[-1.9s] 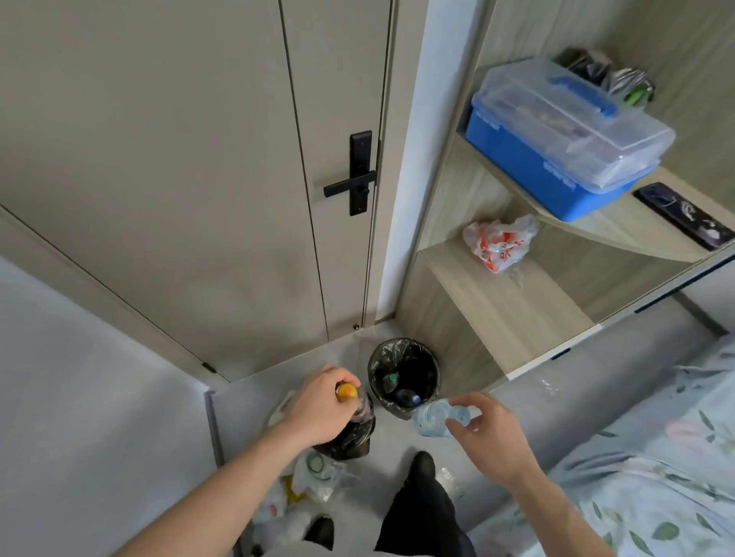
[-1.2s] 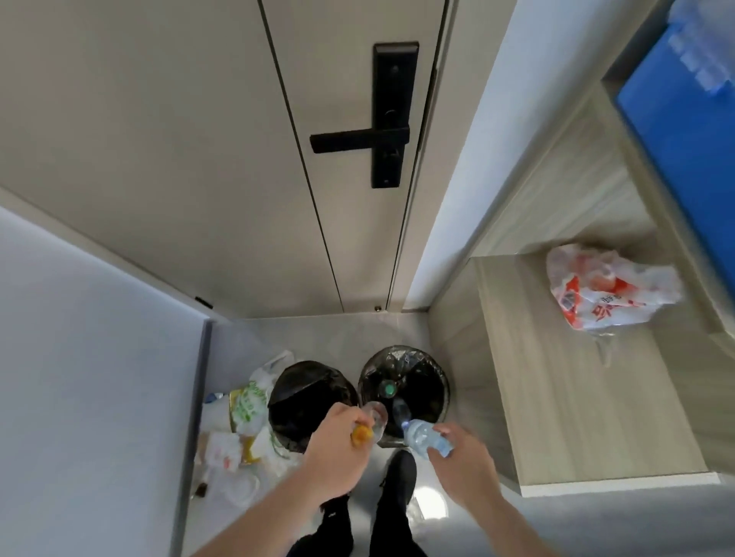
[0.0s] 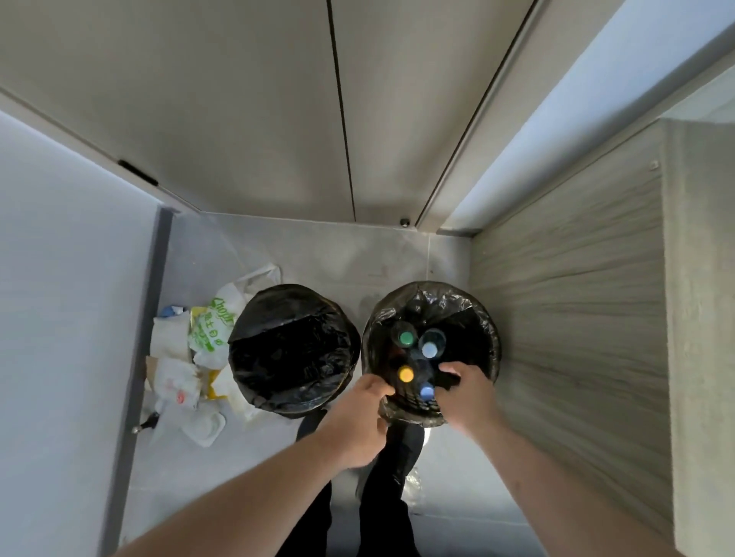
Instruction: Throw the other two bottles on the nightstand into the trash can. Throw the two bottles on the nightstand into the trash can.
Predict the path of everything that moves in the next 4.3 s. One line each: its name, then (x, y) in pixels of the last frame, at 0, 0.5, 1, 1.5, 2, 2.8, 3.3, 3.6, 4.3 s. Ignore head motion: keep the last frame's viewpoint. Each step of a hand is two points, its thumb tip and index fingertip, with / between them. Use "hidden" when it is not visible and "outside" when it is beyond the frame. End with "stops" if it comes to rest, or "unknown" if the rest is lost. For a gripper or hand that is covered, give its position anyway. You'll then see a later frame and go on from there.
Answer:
left hand: (380, 418)/(391, 389) outside unknown
right hand: (435, 389)/(437, 367) outside/(368, 500) unknown

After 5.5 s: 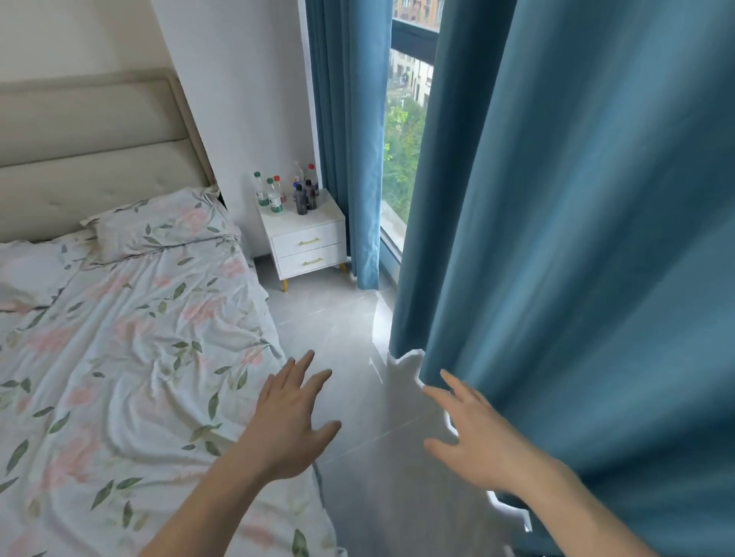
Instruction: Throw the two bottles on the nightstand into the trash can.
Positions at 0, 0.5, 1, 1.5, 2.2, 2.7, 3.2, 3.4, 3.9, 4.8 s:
clear bottle with green cap: (274, 196) (274, 196) (274, 196) (274, 196) (274, 196) (274, 196) (274, 196) (274, 196) (275, 196) (240, 171)
dark bottle with black cap: (300, 201) (300, 201) (300, 201) (300, 201) (300, 201) (300, 201) (300, 201) (300, 201) (302, 201) (259, 167)
left hand: (338, 413)/(330, 362) (333, 329)/(315, 295) (285, 232)/(271, 211) (286, 180)/(274, 166) (270, 151)/(261, 143) (261, 154)/(257, 150) (265, 165)/(263, 164) (272, 170)/(270, 170) (274, 182)/(275, 184) (240, 151)/(235, 147)
right hand: (426, 435)/(426, 377) (396, 326)/(386, 288) (336, 223)/(330, 202) (327, 178)/(321, 164) (305, 151)/(300, 145) (295, 153)/(295, 150) (298, 166)/(295, 164) (299, 173)/(294, 172) (300, 186)/(298, 190) (257, 148)/(253, 148)

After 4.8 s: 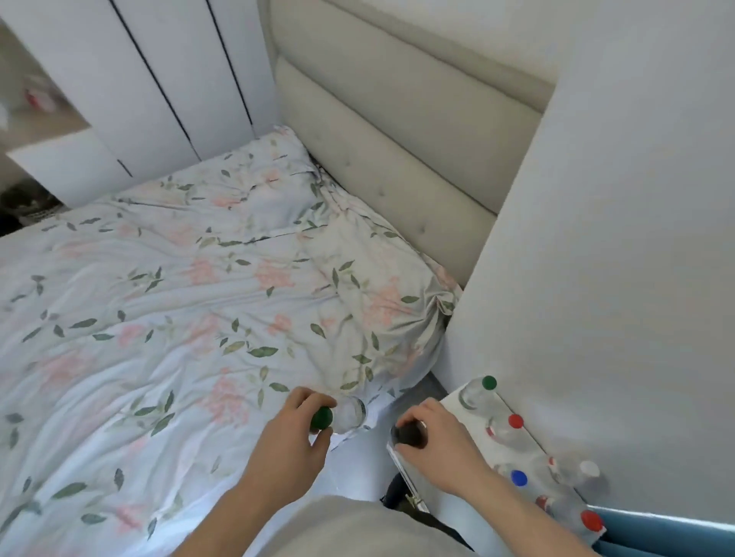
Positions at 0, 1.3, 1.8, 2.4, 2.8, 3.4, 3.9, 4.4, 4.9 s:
clear bottle with green cap: (341, 416) outside outside hidden hidden hidden outside outside outside
dark bottle with black cap: (408, 435) outside outside outside outside outside outside outside outside
left hand: (327, 429)/(336, 409) outside unknown
right hand: (398, 446)/(399, 433) outside outside unknown

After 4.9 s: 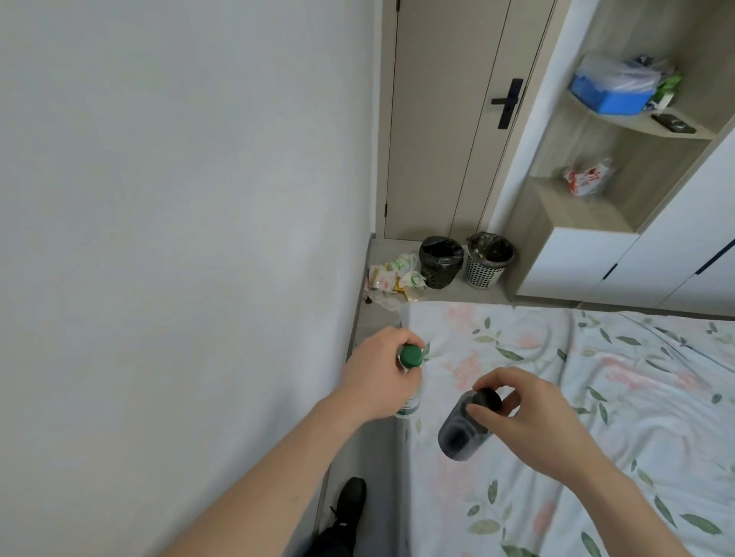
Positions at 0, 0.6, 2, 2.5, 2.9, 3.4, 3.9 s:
clear bottle with green cap: (408, 382) (454, 267) (445, 175) (444, 152) (454, 146) (484, 157) (509, 165)
dark bottle with black cap: (467, 425) (489, 294) (481, 180) (466, 158) (480, 148) (510, 161) (530, 172)
left hand: (414, 368)/(425, 350) (462, 250)/(470, 241) (450, 162)/(455, 159) (448, 146)/(453, 145) (459, 141)/(460, 140) (486, 155)/(488, 155) (506, 167)/(508, 166)
right hand: (470, 410)/(476, 396) (497, 285)/(505, 276) (479, 173)/(482, 170) (467, 156)/(471, 153) (481, 146)/(484, 144) (512, 159)/(515, 159) (531, 171)/(534, 171)

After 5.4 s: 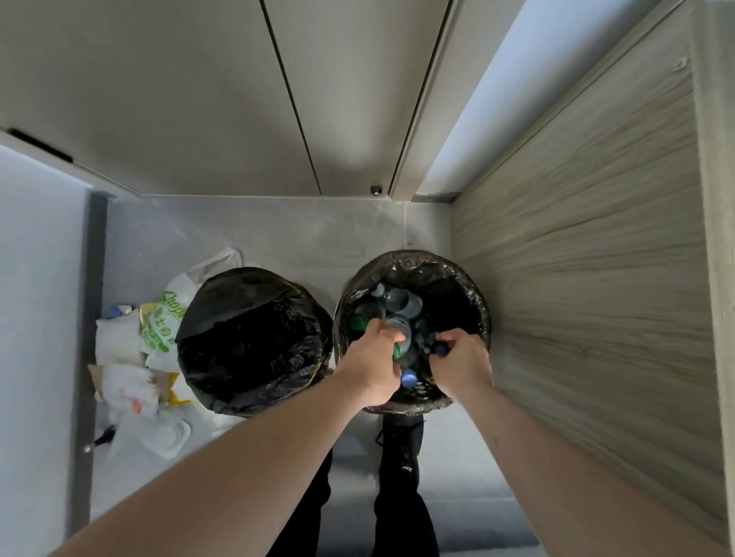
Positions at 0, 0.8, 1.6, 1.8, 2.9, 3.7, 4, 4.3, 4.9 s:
dark bottle with black cap: (431, 341) (445, 370) hidden hidden hidden hidden hidden hidden hidden
left hand: (394, 364)/(400, 335) (268, 545)/(285, 436) unknown
right hand: (437, 352)/(436, 337) (455, 480)/(437, 409) unknown

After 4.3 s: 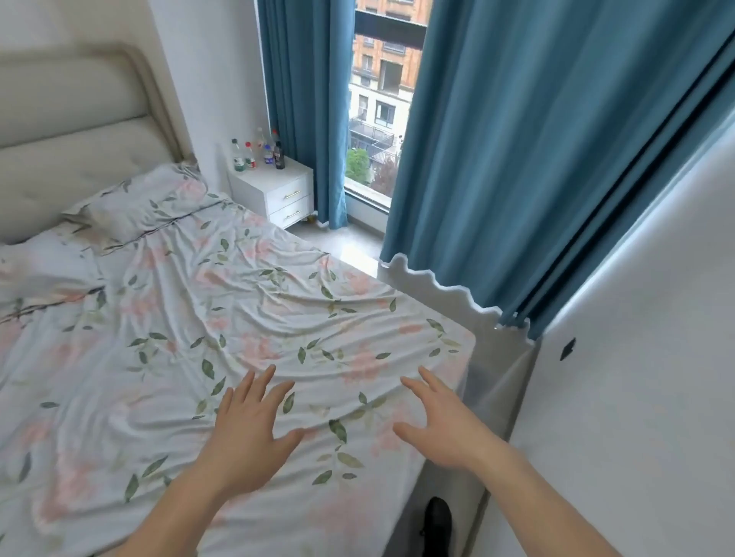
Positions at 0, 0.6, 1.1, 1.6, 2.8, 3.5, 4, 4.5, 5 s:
left hand: (303, 419)/(292, 373) (413, 294)/(390, 269) (447, 256)/(429, 236) (472, 224)/(454, 211) (497, 154)/(480, 145) (414, 133)/(398, 125) (367, 107)/(355, 100) (323, 100)/(312, 95) (286, 104)/(275, 103)
right hand: (394, 421)/(402, 371) (466, 289)/(453, 265) (498, 259)/(485, 237) (510, 224)/(496, 211) (518, 148)/(502, 139) (441, 120)/(427, 112) (387, 111)/(375, 105) (341, 102)/(331, 101) (310, 102)/(303, 102)

